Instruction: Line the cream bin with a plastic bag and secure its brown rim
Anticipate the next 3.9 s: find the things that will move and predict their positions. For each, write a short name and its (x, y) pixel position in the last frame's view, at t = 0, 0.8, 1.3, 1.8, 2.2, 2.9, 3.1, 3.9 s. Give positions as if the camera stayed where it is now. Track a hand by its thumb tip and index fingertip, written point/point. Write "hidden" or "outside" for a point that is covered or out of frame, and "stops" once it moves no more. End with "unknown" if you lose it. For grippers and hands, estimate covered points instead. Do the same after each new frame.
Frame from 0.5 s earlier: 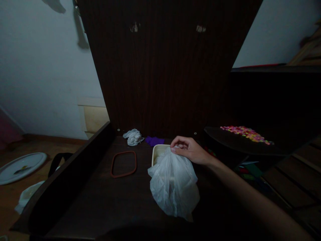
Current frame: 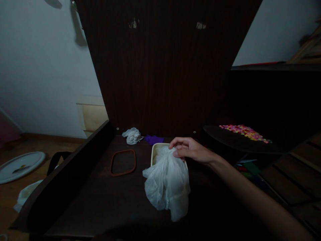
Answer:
white plastic bag: (169, 179) (172, 181) (173, 181) (170, 180) (180, 180) (178, 177) (172, 171) (166, 164)
right hand: (172, 157)/(170, 150) (175, 158)/(172, 153) (174, 158)/(171, 155) (171, 163)/(172, 158) (172, 160)/(170, 158) (175, 157)/(173, 154) (176, 162)/(174, 160) (181, 162)/(177, 159)

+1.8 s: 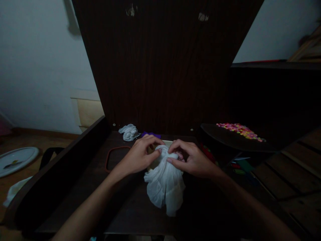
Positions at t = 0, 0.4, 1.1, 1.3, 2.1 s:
white plastic bag: (166, 177) (175, 177) (173, 174) (168, 168) (162, 161)
left hand: (162, 149)/(166, 148) (163, 150)/(163, 156) (166, 151)/(170, 152) (159, 143)/(159, 147) (147, 133)/(148, 134)
right hand: (167, 160)/(168, 155) (168, 158)/(166, 155) (171, 154)/(169, 151) (172, 159)/(170, 157) (177, 159)/(174, 157)

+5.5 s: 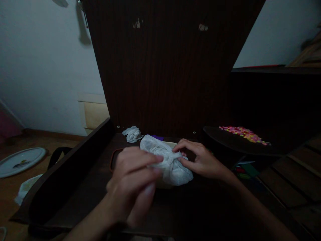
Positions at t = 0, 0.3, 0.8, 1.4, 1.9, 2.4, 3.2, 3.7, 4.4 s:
white plastic bag: (167, 161) (172, 166) (159, 157) (150, 151) (154, 148) (155, 161) (153, 163) (152, 154) (161, 123)
right hand: (180, 158)/(173, 155) (177, 154)/(172, 154) (171, 168)/(172, 154) (174, 156)/(174, 150) (182, 144)/(178, 142) (178, 147)/(176, 146) (177, 151)/(175, 144) (173, 163)/(164, 148) (193, 109)/(195, 108)

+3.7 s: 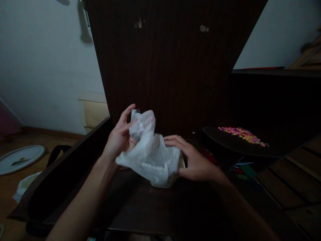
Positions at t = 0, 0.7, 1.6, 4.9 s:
white plastic bag: (151, 153) (160, 122) (170, 128) (170, 148)
left hand: (138, 121)/(137, 107) (134, 104)/(128, 117) (155, 126)/(152, 94) (168, 200)/(179, 189)
right hand: (172, 162)/(163, 147) (193, 109)/(195, 107) (193, 114)/(196, 118) (190, 121)/(189, 114)

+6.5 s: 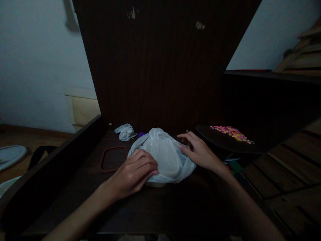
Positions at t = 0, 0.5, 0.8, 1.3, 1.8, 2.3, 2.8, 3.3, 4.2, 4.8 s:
white plastic bag: (161, 155) (160, 166) (160, 164) (161, 168) (160, 174) (159, 176) (159, 176) (158, 173) (159, 175) (158, 176)
left hand: (157, 173)/(160, 173) (164, 207)/(159, 212) (154, 192)/(145, 197) (144, 159)/(142, 166) (147, 174)/(142, 177) (143, 192)/(139, 199) (142, 146)/(144, 143) (142, 141)/(142, 146) (145, 157)/(146, 158) (134, 153)/(138, 148)
right hand: (180, 145)/(176, 139) (169, 157)/(167, 153) (172, 152)/(176, 155) (177, 150)/(181, 157) (176, 168)/(176, 171) (175, 168)/(174, 170) (173, 143)/(170, 144) (171, 142)/(172, 145) (170, 146)/(170, 144) (176, 139)/(170, 132)

